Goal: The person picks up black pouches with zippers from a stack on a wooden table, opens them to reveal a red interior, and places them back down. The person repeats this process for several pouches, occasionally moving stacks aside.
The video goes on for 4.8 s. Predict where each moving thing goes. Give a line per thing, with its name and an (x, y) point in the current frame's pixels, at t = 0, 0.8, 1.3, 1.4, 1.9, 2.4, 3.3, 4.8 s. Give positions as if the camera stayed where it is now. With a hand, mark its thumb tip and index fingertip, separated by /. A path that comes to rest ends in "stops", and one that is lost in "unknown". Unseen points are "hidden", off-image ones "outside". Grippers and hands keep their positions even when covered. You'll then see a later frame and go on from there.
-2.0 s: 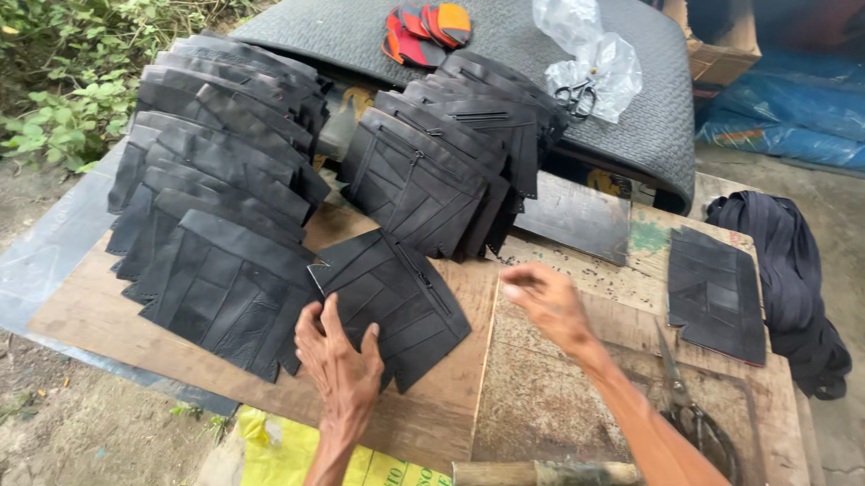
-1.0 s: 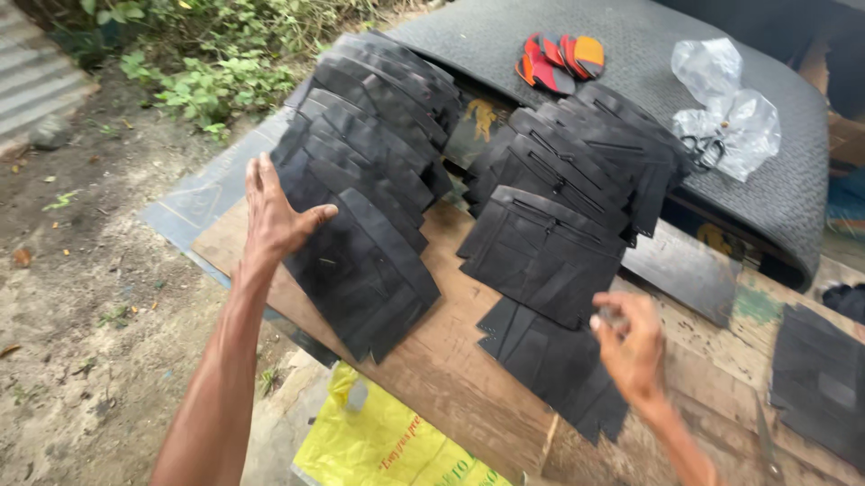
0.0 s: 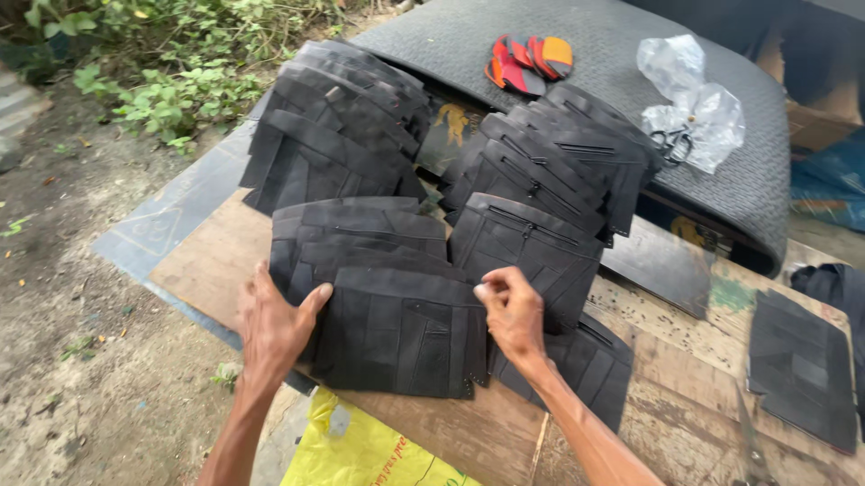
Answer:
black patchwork pouch panel: (403, 333) (430, 333) (430, 333) (430, 333) (417, 346) (421, 348) (529, 372) (616, 369)
black zippered pouch panel: (527, 257) (527, 257) (527, 257) (527, 257) (531, 268) (563, 374) (634, 396) (628, 329)
left hand: (325, 287)/(262, 263) (493, 207)/(459, 160) (396, 237)/(372, 208) (372, 291)/(336, 260) (383, 341)/(329, 309) (366, 335)/(358, 307) (458, 346)/(455, 319) (561, 348)/(532, 315)
right hand: (485, 289)/(495, 280) (608, 250)/(615, 240) (616, 308)/(614, 296) (601, 310)/(598, 299) (574, 295)/(578, 273) (616, 365)/(617, 335) (647, 395)/(660, 363) (659, 390)/(675, 370)

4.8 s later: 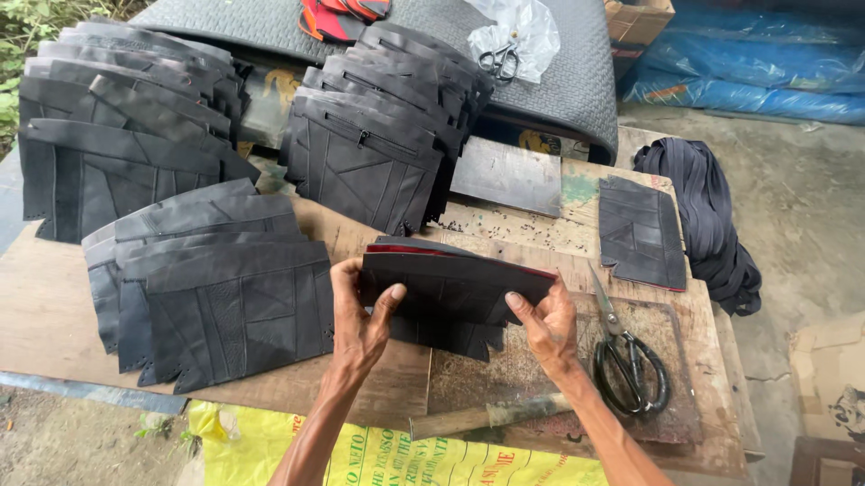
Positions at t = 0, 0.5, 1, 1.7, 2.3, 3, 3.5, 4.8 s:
black patchwork pouch panel: (457, 286) (462, 293) (463, 265) (474, 261) (482, 282) (478, 283) (471, 283) (519, 265)
left hand: (401, 283)/(372, 262) (414, 291)/(401, 277) (419, 261)/(412, 235) (410, 227)/(425, 234) (446, 271)/(434, 266) (433, 257)/(422, 261) (427, 266)/(416, 268) (429, 278)/(413, 239)
right hand: (509, 293)/(521, 271) (507, 296)/(519, 294) (519, 258)/(524, 245) (532, 241)/(547, 219) (544, 263)/(550, 235) (564, 232)/(560, 222) (556, 271)/(559, 227) (592, 280)/(591, 248)

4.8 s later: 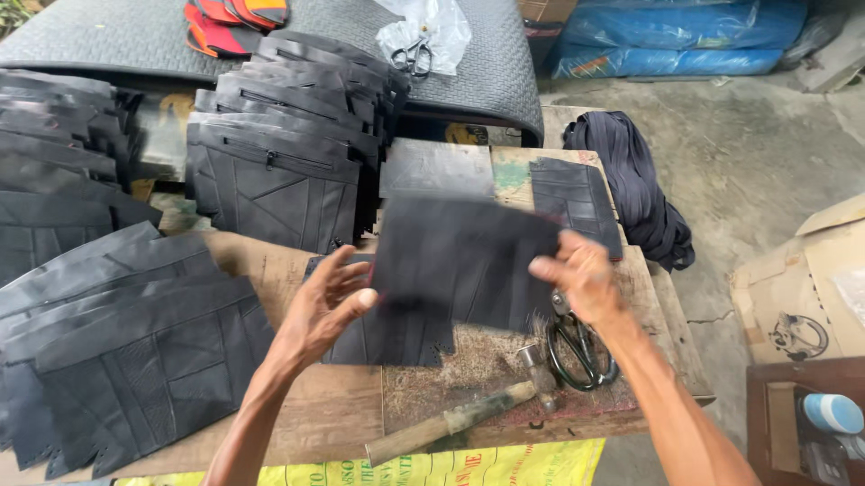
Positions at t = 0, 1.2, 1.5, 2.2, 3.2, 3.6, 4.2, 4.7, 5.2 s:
black patchwork pouch panel: (464, 265) (592, 203) (589, 216) (596, 214) hidden hidden hidden hidden hidden
stack of paired red-lined black panels: (574, 200) (574, 200) (574, 200) (574, 200) (615, 183) (599, 178) (577, 182) (610, 209) (599, 214)
large black-handled scissors: (573, 337) (573, 337) (573, 337) (573, 337) (573, 337) (573, 337) (573, 337) (573, 337) (582, 314)
wooden-handled hammer: (476, 412) (476, 412) (476, 412) (476, 412) (476, 412) (476, 412) (476, 412) (476, 412) (512, 384)
left hand: (370, 294)/(352, 254) (329, 300)/(327, 286) (330, 300)/(330, 287) (467, 285)/(467, 269) (573, 216)/(555, 203) (534, 225)/(548, 228) (546, 198)/(533, 183) (536, 240)/(524, 219) (496, 384)/(494, 360)
right hand: (538, 268)/(534, 237) (608, 235)/(632, 233) (604, 250)/(604, 249) (644, 262)/(651, 254) (628, 227)/(641, 214) (642, 212)/(664, 167) (606, 214)/(613, 181) (634, 224)/(649, 214) (578, 317)/(591, 293)

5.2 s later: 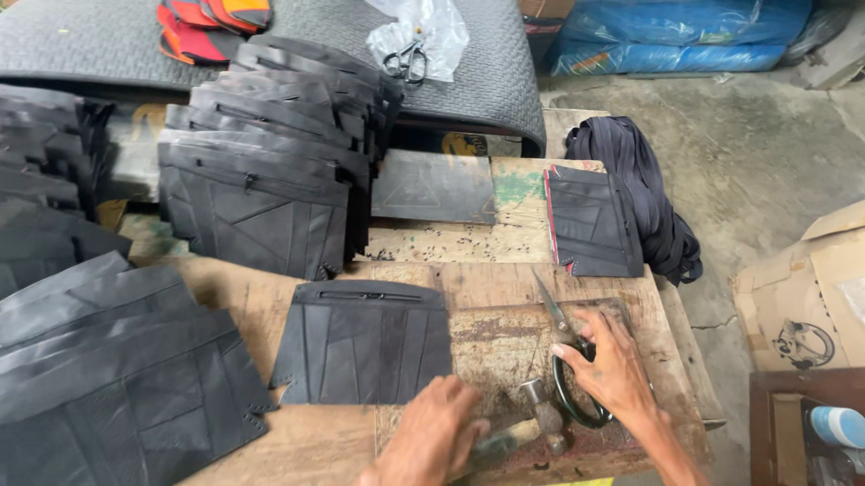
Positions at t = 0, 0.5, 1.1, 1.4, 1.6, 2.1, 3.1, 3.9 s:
black patchwork pouch panel: (142, 402) (142, 402) (142, 402) (142, 402) (165, 393) (176, 386) (357, 362) hidden
black zippered pouch panel: (254, 216) (254, 216) (254, 216) (254, 216) (254, 216) (244, 218) (378, 325) (337, 331)
large black-handled scissors: (570, 348) (609, 390) (596, 426) stops
wooden-handled hammer: (497, 440) (489, 438) outside stops
left hand: (481, 427)/(477, 399) (488, 471)/(476, 437) (317, 468)/(309, 456) (120, 484)/(74, 478) (93, 455)/outside (100, 448)/outside (252, 352)/(261, 322) (277, 364)/(264, 329)
right hand: (565, 342)/(578, 315) (599, 355)/(621, 340) (619, 340)/(640, 329) (420, 253)/(423, 235) (336, 241)/(350, 210) (313, 241)/(326, 218) (364, 303)/(352, 263) (400, 302)/(417, 278)

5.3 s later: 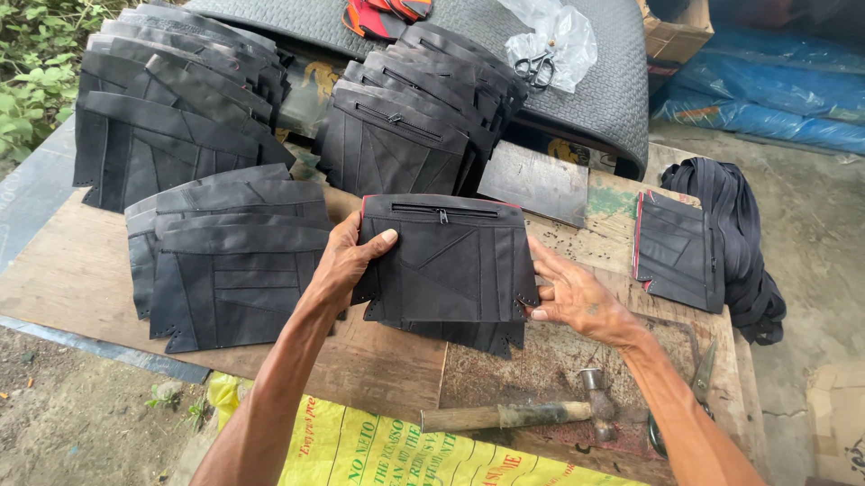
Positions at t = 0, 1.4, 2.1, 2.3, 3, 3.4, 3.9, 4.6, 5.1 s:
black zippered pouch panel: (459, 335) (459, 335) (459, 335) (459, 335) (459, 335) (459, 335) (423, 292) (493, 284) (431, 320)
black zippered pouch panel: (446, 261) (468, 271) (487, 267) (512, 279) (670, 246) (680, 249) stops
black patchwork panel with red lining: (243, 286) (243, 286) (243, 286) (243, 286) (243, 286) (243, 286) (239, 290) (200, 328) (347, 280)
left hand: (394, 234)/(392, 216) (381, 233)/(402, 220) (420, 289)/(413, 217) (438, 296)/(425, 231) (385, 298)/(373, 259) (241, 281)/(156, 257) (221, 281)/(147, 261) (227, 249)/(249, 220) (435, 271)/(459, 260)
right hand: (532, 319)/(528, 236) (539, 289)/(540, 248) (552, 297)/(571, 256) (580, 295)/(593, 255) (676, 280)/(678, 265) (566, 290)/(570, 269) (494, 316)/(519, 257) (546, 286)/(553, 251) (517, 290)/(522, 263)

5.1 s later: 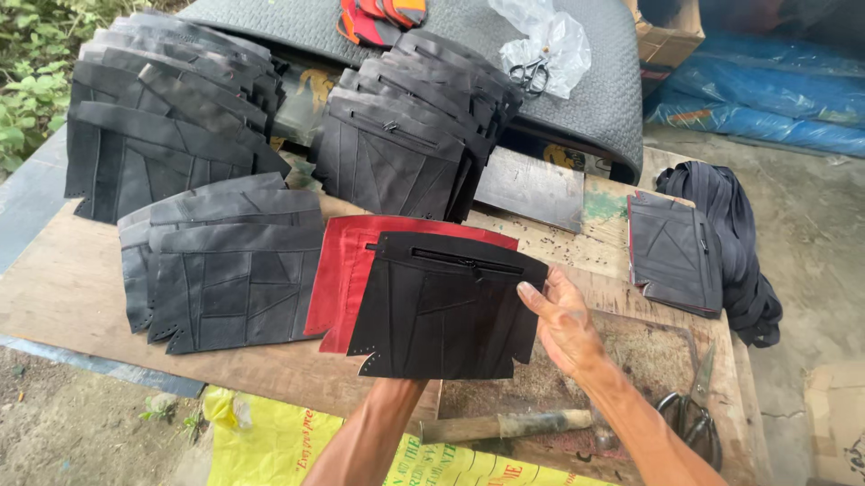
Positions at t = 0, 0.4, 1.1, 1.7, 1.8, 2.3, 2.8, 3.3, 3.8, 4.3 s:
black zippered pouch panel: (450, 308) (524, 298) (526, 310) (524, 292) (524, 296) (520, 293) (529, 286) (545, 284) (543, 291) (540, 288)
black patchwork panel with red lining: (354, 277) (423, 277) (519, 289) (525, 259) (521, 268) hidden hidden hidden hidden hidden
left hand: (440, 268)/(463, 258) (405, 257)/(425, 244) (456, 306)/(455, 293) (451, 284)/(448, 270) (452, 289)/(451, 274) (458, 264)/(454, 253) (455, 260)/(452, 246) (457, 272)/(458, 251) (453, 262)/(454, 243) (465, 250)/(466, 238)
right hand: (521, 287)/(525, 260) (581, 287)/(604, 271) (599, 308)/(587, 306) (572, 302)/(572, 277) (563, 308)/(569, 282) (560, 301)/(563, 261) (569, 289)/(579, 258) (570, 297)/(599, 260) (594, 284)/(609, 250) (586, 281)/(592, 239)

